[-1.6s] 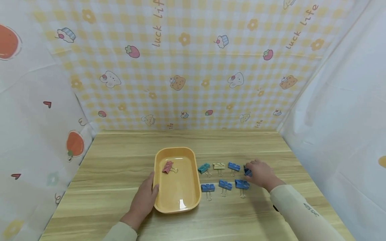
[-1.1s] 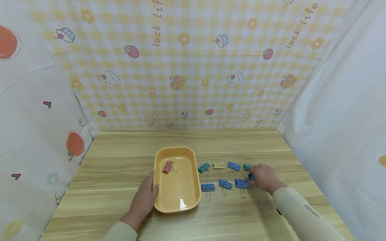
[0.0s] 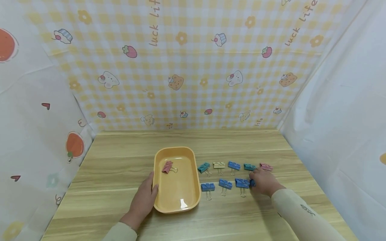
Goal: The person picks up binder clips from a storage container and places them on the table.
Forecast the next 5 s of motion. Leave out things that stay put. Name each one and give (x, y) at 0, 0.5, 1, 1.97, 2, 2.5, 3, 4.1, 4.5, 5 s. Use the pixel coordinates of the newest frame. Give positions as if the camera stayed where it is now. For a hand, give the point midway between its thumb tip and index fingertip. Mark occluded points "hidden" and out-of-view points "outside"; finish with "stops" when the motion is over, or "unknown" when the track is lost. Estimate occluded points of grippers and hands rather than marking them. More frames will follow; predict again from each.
right hand: (251, 186) (251, 187) (250, 187) (240, 169) (239, 169) (228, 161) (211, 159) (169, 162) (164, 163) (161, 165)

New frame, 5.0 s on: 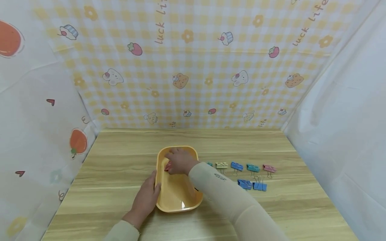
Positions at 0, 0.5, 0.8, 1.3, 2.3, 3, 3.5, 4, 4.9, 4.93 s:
right hand: (164, 164) (164, 167) (164, 168) (164, 171) (165, 170) (168, 174) (164, 173) (163, 170) (166, 163) (166, 163)

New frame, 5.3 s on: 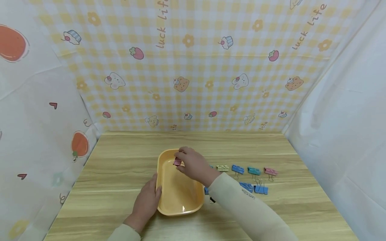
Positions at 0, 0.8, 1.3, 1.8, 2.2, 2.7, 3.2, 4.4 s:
pink binder clip: (178, 161) (201, 162) (222, 158) (239, 161) (251, 165) (260, 170) (267, 173) (274, 182)
right hand: (173, 163) (196, 163) (217, 158) (236, 161) (248, 166) (258, 171) (264, 175) (273, 183)

